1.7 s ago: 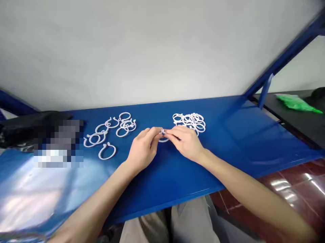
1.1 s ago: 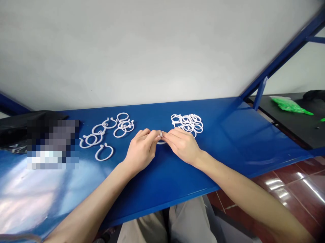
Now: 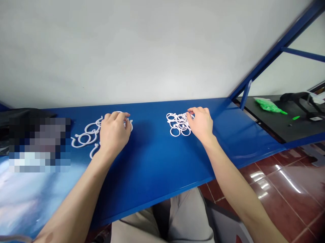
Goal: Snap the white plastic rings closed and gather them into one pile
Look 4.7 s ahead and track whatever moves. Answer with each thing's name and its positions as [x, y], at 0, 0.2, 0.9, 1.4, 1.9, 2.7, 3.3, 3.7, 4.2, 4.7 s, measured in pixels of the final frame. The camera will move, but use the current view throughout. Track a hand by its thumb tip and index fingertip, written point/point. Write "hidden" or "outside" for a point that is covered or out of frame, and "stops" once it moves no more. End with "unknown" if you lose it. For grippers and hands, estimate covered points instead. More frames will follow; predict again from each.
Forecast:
white plastic ring: [128, 126] [133, 123] [152, 135] [156, 135] [161, 129] [176, 123] hidden hidden hidden hidden
white plastic ring: [129, 124] [130, 124] [151, 137] [156, 138] [162, 137] [152, 132] [149, 131] [153, 128] [153, 132] [163, 127]
white plastic ring: hidden hidden [150, 139] [155, 140] [161, 139] [152, 134] [148, 133] stops
left hand: [128, 119]/[131, 116] [130, 117]/[133, 113] [152, 128]/[152, 129] [156, 130]/[151, 130] [163, 143]/[161, 148] [153, 138]/[152, 139] [151, 135]/[149, 137] [158, 137]/[156, 138] [150, 129]/[151, 124] [152, 131]/[151, 125]
right hand: [188, 112]/[187, 111] [176, 116]/[172, 114] [157, 131]/[154, 129] [159, 129]/[157, 129] [162, 125]/[161, 125] [173, 118]/[173, 117] [158, 131]/[157, 131] [158, 131]/[158, 126] [159, 133]/[157, 134] [166, 123]/[162, 124]

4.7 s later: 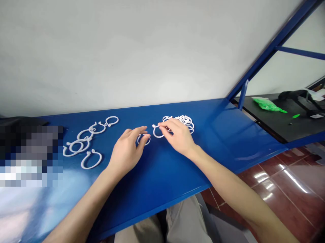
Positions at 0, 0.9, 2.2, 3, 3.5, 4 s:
white plastic ring: [159, 132] [168, 130] hidden hidden hidden hidden
white plastic ring: [144, 140] [147, 141] [149, 141] [174, 122] hidden hidden
white plastic ring: [112, 121] [112, 121] [112, 121] [130, 131] [152, 134] [154, 136]
left hand: [148, 135]/[147, 130] [145, 136]/[143, 132] [150, 134]/[148, 135] [131, 135]/[133, 133] [149, 140]/[151, 141] [151, 134]/[150, 134]
right hand: [162, 127]/[158, 128] [169, 124]/[166, 125] [154, 137]/[151, 139] [172, 119]/[171, 120] [158, 129]/[158, 129] [155, 134]/[155, 135]

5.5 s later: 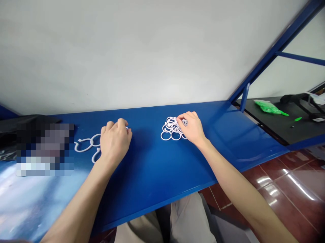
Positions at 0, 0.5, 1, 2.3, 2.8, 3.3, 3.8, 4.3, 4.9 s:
white plastic ring: [125, 129] [156, 133] [157, 138] [185, 118] hidden hidden hidden hidden hidden
white plastic ring: [96, 133] [96, 133] [96, 133] [121, 129] [131, 128] [154, 142] [159, 142] [161, 150] [157, 137]
white plastic ring: [97, 140] [97, 140] [97, 140] hidden [132, 136] [151, 146] [148, 144] [142, 144] [144, 145]
left hand: [128, 129]/[128, 125] [161, 142]/[160, 145] [153, 137]/[155, 138] [122, 131]/[125, 127] [130, 127]/[134, 120] [154, 137]/[154, 129] [157, 142]/[155, 139] [141, 134]/[144, 135] [153, 132]/[150, 130]
right hand: [177, 118]/[177, 121] [158, 137]/[159, 135] [159, 137]/[158, 138] [182, 114]/[181, 116] [168, 123]/[166, 125] [155, 140]/[154, 138] [157, 140]/[152, 140] [154, 144]/[150, 143] [157, 139]/[155, 134]

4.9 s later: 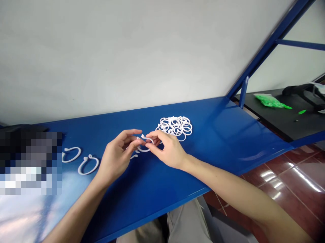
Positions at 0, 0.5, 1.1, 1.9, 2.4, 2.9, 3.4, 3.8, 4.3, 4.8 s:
white plastic ring: [145, 143] [146, 147] [147, 146] [164, 127] [161, 123] hidden hidden hidden hidden hidden
white plastic ring: [133, 153] [133, 153] hidden hidden [135, 151] [141, 146] [143, 138] [142, 144] [170, 119] hidden
left hand: [143, 138]/[141, 134] [145, 142]/[144, 140] [146, 138]/[151, 143] [142, 139]/[145, 131] [134, 147]/[141, 141] [135, 142]/[137, 144] [141, 137]/[142, 139] [140, 141]/[141, 144] [99, 150]/[112, 140] [93, 154]/[104, 146]
right hand: [147, 144]/[145, 139] [148, 143]/[144, 145] [150, 140]/[147, 141] [165, 121]/[161, 121] [164, 117]/[163, 120] [150, 132]/[151, 131] [148, 136]/[146, 132] [145, 142]/[141, 144] [171, 114]/[167, 111] [157, 125]/[155, 125]

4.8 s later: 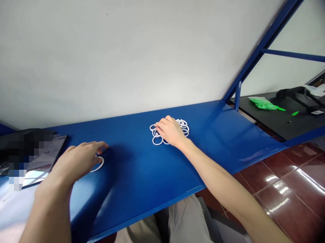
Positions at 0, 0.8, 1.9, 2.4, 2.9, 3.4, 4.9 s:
white plastic ring: [95, 164] [139, 141] [157, 126] hidden hidden hidden hidden
white plastic ring: [74, 156] [74, 156] [74, 156] [97, 150] [113, 146] [121, 145] hidden
left hand: [97, 155]/[107, 148] [141, 139]/[139, 132] [117, 134]/[113, 130] [119, 141]/[125, 136] [110, 141]/[106, 142] [120, 138]/[124, 136] [139, 142]/[135, 135]
right hand: [156, 128]/[154, 127] [146, 142]/[143, 133] [157, 126]/[153, 121] [169, 126]/[167, 128] [167, 136]/[165, 138] [165, 135]/[164, 137] [169, 122]/[165, 121]

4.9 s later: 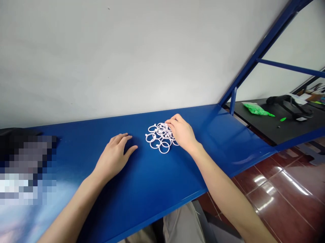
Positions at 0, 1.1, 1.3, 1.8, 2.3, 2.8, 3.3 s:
left hand: [137, 145]/[132, 137] [136, 145]/[131, 137] [135, 145]/[131, 137] [134, 144]/[131, 137] [135, 144]/[131, 137] [143, 148]/[136, 134] [169, 152]/[160, 129]
right hand: [168, 124]/[164, 123] [165, 131]/[164, 134] [142, 153]/[142, 151] [133, 181]/[135, 172] [159, 132]/[165, 119] [154, 134]/[163, 120] [161, 126]/[167, 117]

